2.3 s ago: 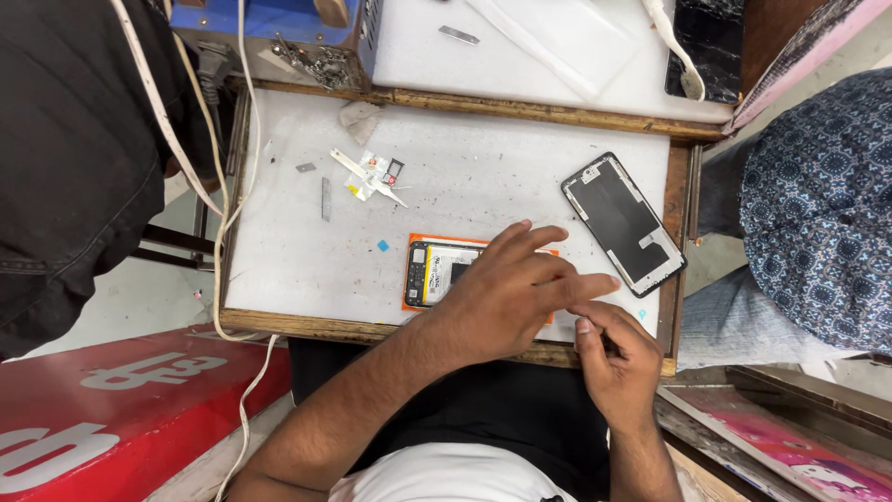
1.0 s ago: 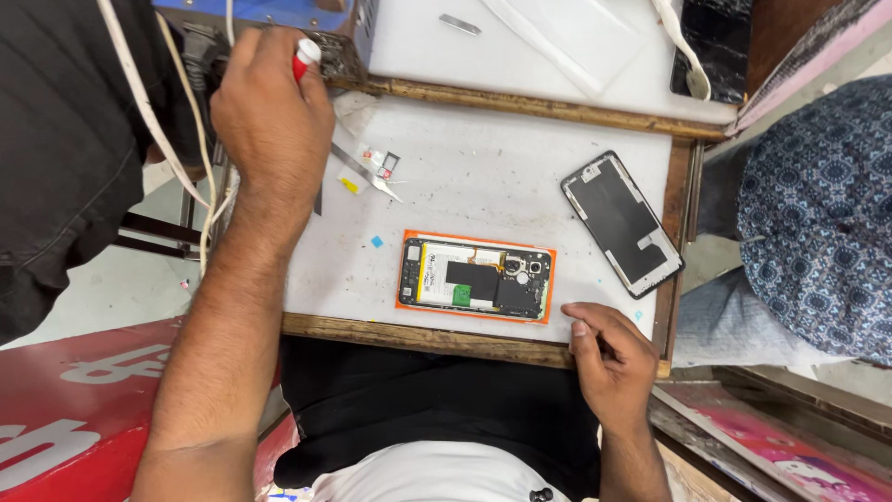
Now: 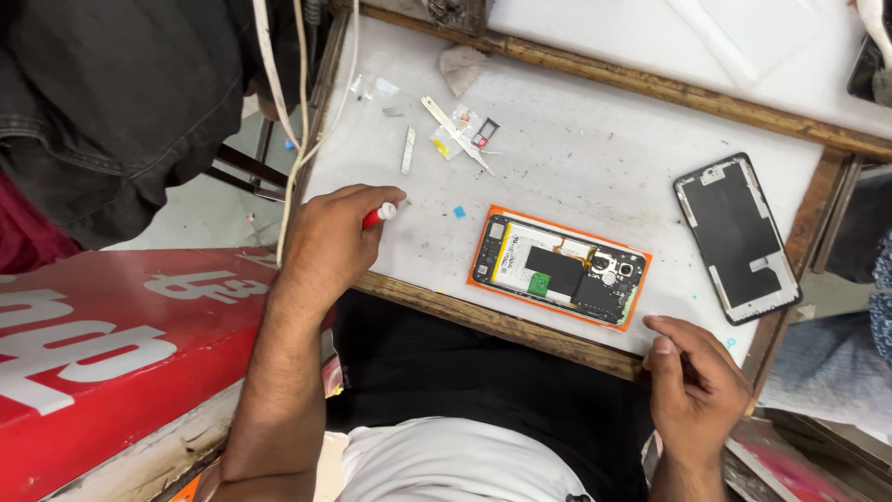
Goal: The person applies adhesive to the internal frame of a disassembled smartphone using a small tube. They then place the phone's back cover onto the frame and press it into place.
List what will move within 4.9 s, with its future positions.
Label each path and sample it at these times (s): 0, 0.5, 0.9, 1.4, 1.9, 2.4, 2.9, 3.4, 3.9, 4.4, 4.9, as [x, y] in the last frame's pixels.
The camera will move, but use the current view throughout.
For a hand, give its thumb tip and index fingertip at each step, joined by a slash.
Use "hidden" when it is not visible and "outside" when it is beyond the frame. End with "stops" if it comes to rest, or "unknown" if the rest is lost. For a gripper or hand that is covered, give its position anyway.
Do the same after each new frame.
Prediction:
red and white screwdriver: [372, 219] [388, 215] [383, 164] [385, 203] [382, 208] [388, 210] [381, 206] [377, 233] [412, 217] [379, 13] [343, 217]
left hand: [375, 225]/[399, 194] [391, 215]/[403, 194] [396, 167]/[400, 150] [392, 209]/[409, 182] [397, 212]/[404, 188] [411, 212]/[406, 196] [396, 213]/[404, 198] [396, 242]/[401, 216] [415, 227]/[419, 205] [411, 18]/outside [373, 213]/[319, 178]

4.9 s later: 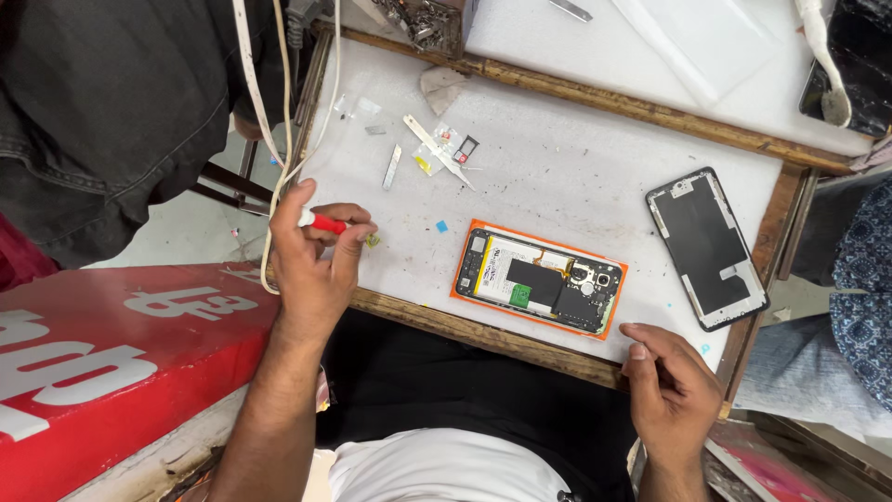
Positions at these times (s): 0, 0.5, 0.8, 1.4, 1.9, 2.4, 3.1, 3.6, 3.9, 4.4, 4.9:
red and white screwdriver: [334, 226] [356, 236] [542, 310] [590, 358] hidden hidden [430, 266] [428, 269] [435, 273] [437, 277] hidden
left hand: [364, 222]/[312, 186] [384, 236]/[335, 197] [563, 324]/[555, 296] [605, 380]/[586, 351] [604, 379]/[590, 353] [606, 361]/[615, 345] [456, 266]/[434, 243] [454, 272]/[418, 245] [462, 277]/[429, 253] [464, 278]/[433, 257] [449, 306]/[482, 281]
right hand: [637, 342]/[633, 326] [638, 343]/[635, 326] [612, 342]/[623, 318] [602, 356]/[604, 344] [602, 348]/[609, 347] [606, 349]/[606, 341] [617, 339]/[626, 321] [624, 336]/[622, 323] [622, 337]/[622, 325] [617, 335]/[617, 323] [598, 339]/[604, 319]

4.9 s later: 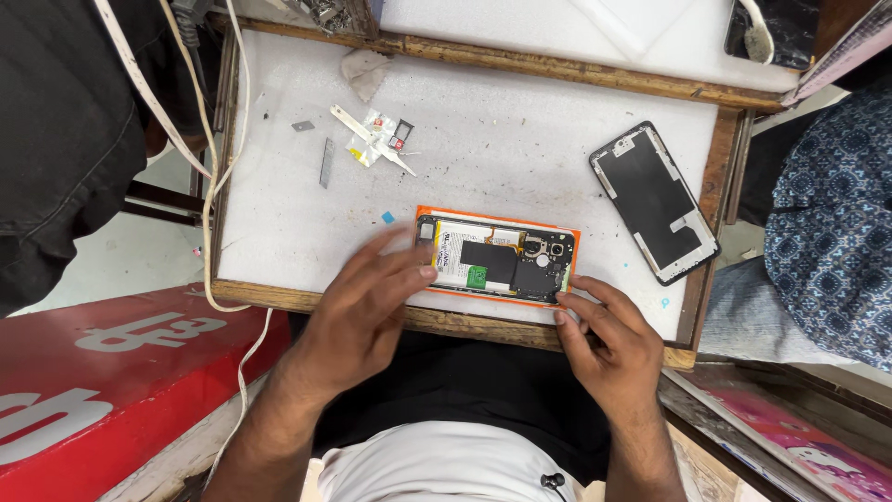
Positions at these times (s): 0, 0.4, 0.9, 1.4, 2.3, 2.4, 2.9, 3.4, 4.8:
red and white screwdriver: hidden hidden hidden hidden [283, 13] outside [303, 4] [321, 0] [285, 189]
left hand: [400, 304]/[425, 276] [396, 287]/[428, 258] [409, 283]/[429, 253] [424, 273]/[426, 250] [305, 3]/outside outside outside outside [306, 201]/[291, 169]
right hand: [559, 313]/[562, 293] [559, 315]/[561, 296] [566, 310]/[567, 294] [563, 309]/[567, 290] [569, 298]/[568, 283] [572, 296]/[572, 281] [574, 294]/[574, 280] [580, 293]/[578, 278] [577, 303]/[578, 289]

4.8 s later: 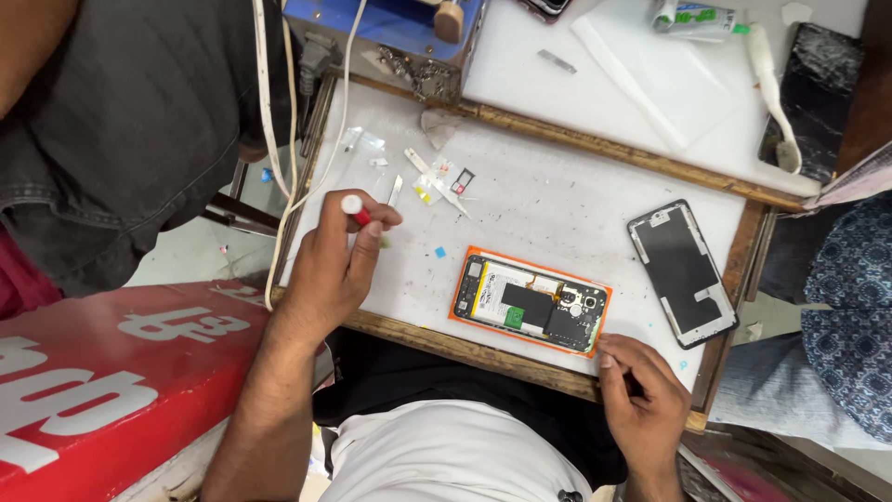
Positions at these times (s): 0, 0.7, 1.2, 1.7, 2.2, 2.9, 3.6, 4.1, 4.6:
red and white screwdriver: [362, 218] [388, 255] [574, 343] [580, 343] [559, 325] [603, 333] hidden hidden hidden
left hand: [378, 230]/[370, 202] [407, 259]/[363, 209] [585, 362]/[575, 321] [594, 362]/[586, 321] [571, 340]/[559, 301] [602, 349]/[615, 319] [606, 371]/[658, 357] [609, 371]/[661, 363] [620, 371]/[658, 358]
right hand: [607, 355]/[608, 342] [611, 359]/[610, 343] [591, 357]/[603, 336] [592, 359]/[598, 350] [577, 365]/[613, 323] [587, 355]/[598, 319] [589, 355]/[605, 324] [581, 355]/[606, 318] [592, 349]/[601, 323]

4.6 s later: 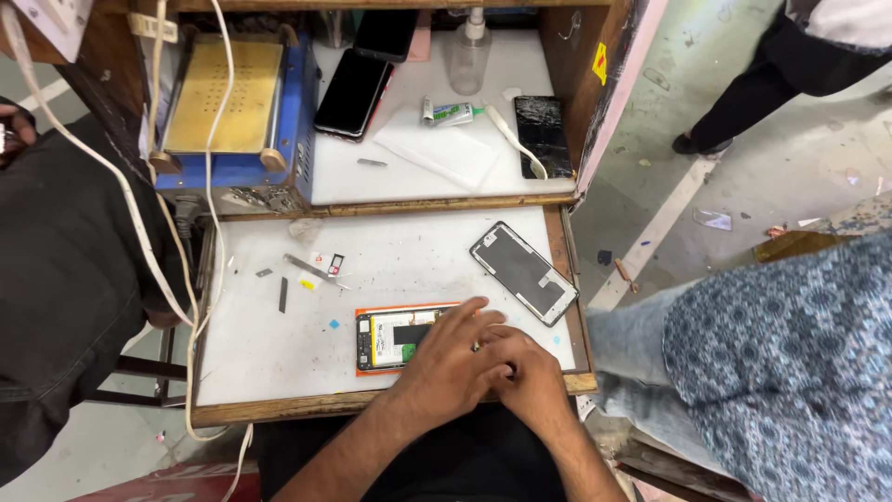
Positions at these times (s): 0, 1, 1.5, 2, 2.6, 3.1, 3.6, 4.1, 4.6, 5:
red and white screwdriver: hidden hidden [285, 321] [304, 337] stops
opened smartphone with exposed battery: [414, 337] [414, 337] [414, 337] [427, 341] [435, 341] [435, 352] [434, 349] [435, 354] stops
left hand: [499, 371]/[509, 345] [478, 345]/[492, 328] [294, 337]/[283, 307] [422, 367]/[417, 305] [426, 364]/[415, 336] [434, 378]/[428, 333] [437, 383]/[427, 333] [435, 388]/[424, 337] stops
right hand: [491, 370]/[485, 345] [489, 367]/[492, 337] [486, 375]/[488, 337] [491, 361]/[499, 329] [508, 345]/[511, 317] [489, 316]/[477, 294] [476, 309]/[470, 300] [474, 310]/[465, 308] stops

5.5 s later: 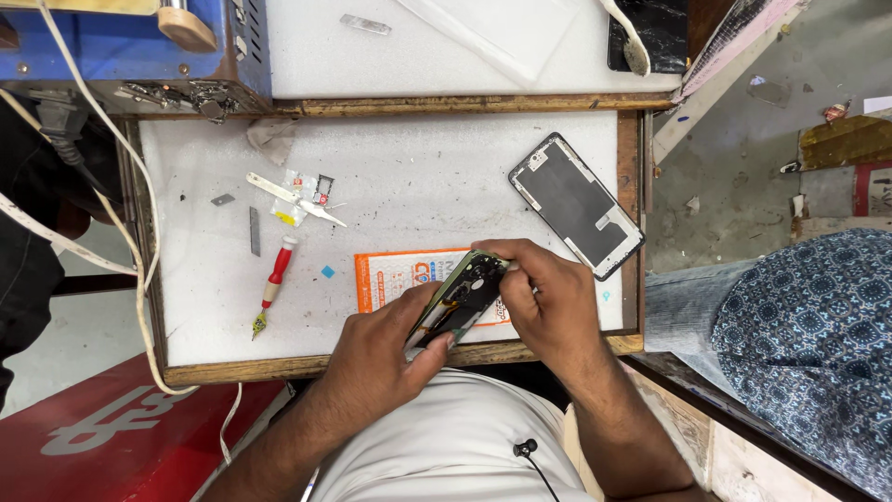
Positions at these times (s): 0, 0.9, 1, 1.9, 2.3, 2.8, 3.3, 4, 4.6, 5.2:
opened smartphone with exposed battery: [454, 305] [456, 301] [456, 302] [481, 312] [464, 314] stops
left hand: [448, 341]/[437, 281] [445, 340]/[434, 277] [446, 341]/[434, 278] [483, 339]/[468, 280] [424, 264]/[433, 228] [424, 267]/[428, 241] [412, 277]/[417, 252] [419, 275]/[422, 246] [422, 263]/[424, 235] [423, 260]/[422, 235]
right hand: [514, 266]/[485, 244] [512, 265]/[488, 244] [511, 264]/[486, 241] [546, 277]/[499, 217] [525, 255]/[467, 227] [516, 249]/[459, 226] [508, 252]/[447, 231] stops

